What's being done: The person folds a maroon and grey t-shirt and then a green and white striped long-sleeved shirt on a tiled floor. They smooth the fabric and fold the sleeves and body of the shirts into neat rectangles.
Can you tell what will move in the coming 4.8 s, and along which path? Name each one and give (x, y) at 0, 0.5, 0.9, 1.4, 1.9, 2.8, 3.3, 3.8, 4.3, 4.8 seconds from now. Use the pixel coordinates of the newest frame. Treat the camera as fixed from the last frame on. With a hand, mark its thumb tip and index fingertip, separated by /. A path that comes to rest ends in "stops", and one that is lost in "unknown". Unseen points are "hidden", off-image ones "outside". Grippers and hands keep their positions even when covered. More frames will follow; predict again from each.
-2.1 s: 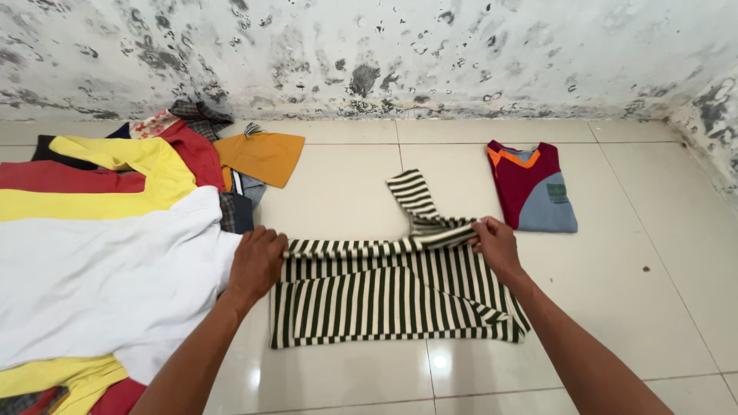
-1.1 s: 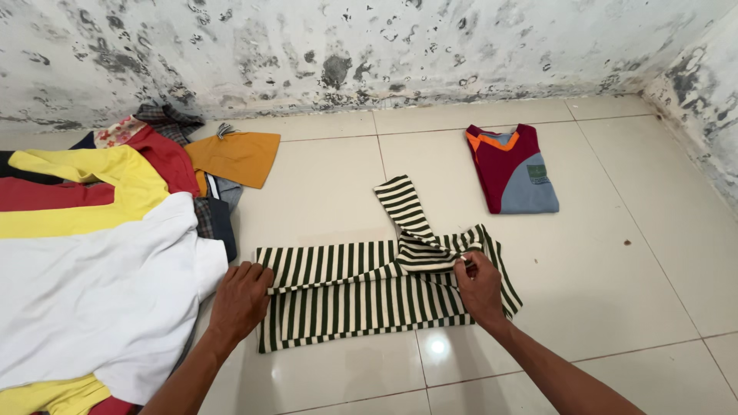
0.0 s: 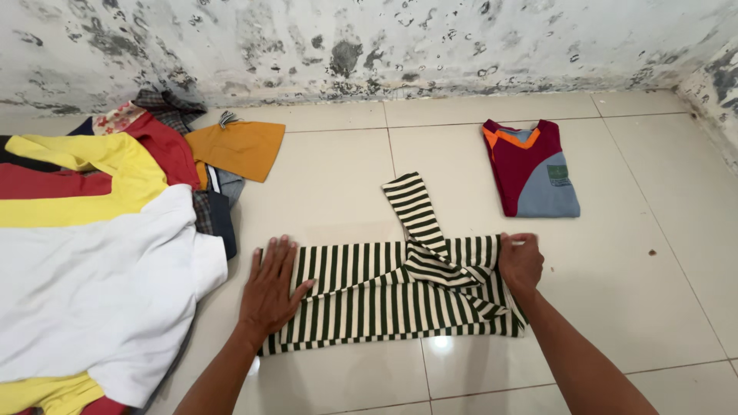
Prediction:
left hand: (312, 280)/(292, 242) (366, 299)/(355, 255) (335, 290)/(352, 261) (305, 294)/(325, 260) (355, 297)/(343, 251) (379, 266)/(388, 234) (394, 242)/(400, 224) (427, 260)/(431, 263) (345, 273)/(344, 289) (345, 281)/(337, 292)
right hand: (502, 234)/(511, 240) (400, 287)/(394, 274) (409, 286)/(402, 281) (416, 301)/(401, 286) (406, 295)/(406, 260) (437, 290)/(456, 249) (438, 293)/(455, 253) (458, 289)/(454, 268) (472, 273)/(470, 267) (471, 255)/(473, 259)

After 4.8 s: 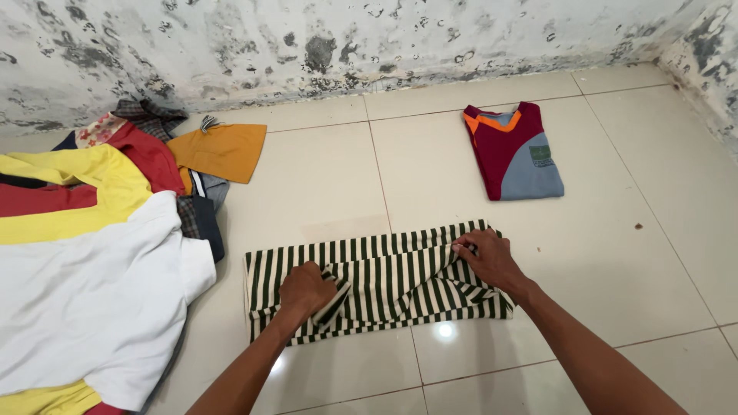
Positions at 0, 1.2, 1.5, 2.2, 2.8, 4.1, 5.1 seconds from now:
left hand: (331, 281)/(323, 292) (344, 285)/(358, 283) (317, 261)/(308, 255) (312, 245)/(302, 270) (305, 227)/(307, 246) (280, 257)/(267, 262) (395, 323)/(400, 306)
right hand: (455, 246)/(458, 249) (472, 250)/(470, 252) (461, 239)/(465, 248) (466, 258)/(471, 257) (445, 253)/(453, 260) (450, 228)/(457, 212) (450, 244)/(447, 229)

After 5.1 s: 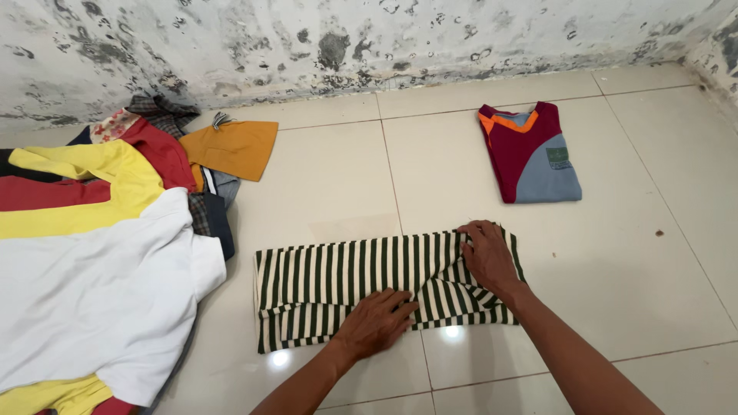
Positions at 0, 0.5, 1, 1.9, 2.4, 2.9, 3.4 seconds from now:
left hand: (408, 324)/(413, 307) (378, 275)/(368, 243) (301, 270)/(279, 239) (328, 269)/(316, 238) (365, 286)/(349, 253) stops
right hand: (465, 245)/(462, 230) (384, 270)/(396, 233) (377, 286)/(385, 248) (382, 285)/(386, 249) (382, 285)/(386, 249) (452, 261)/(457, 227) (403, 285)/(413, 245)

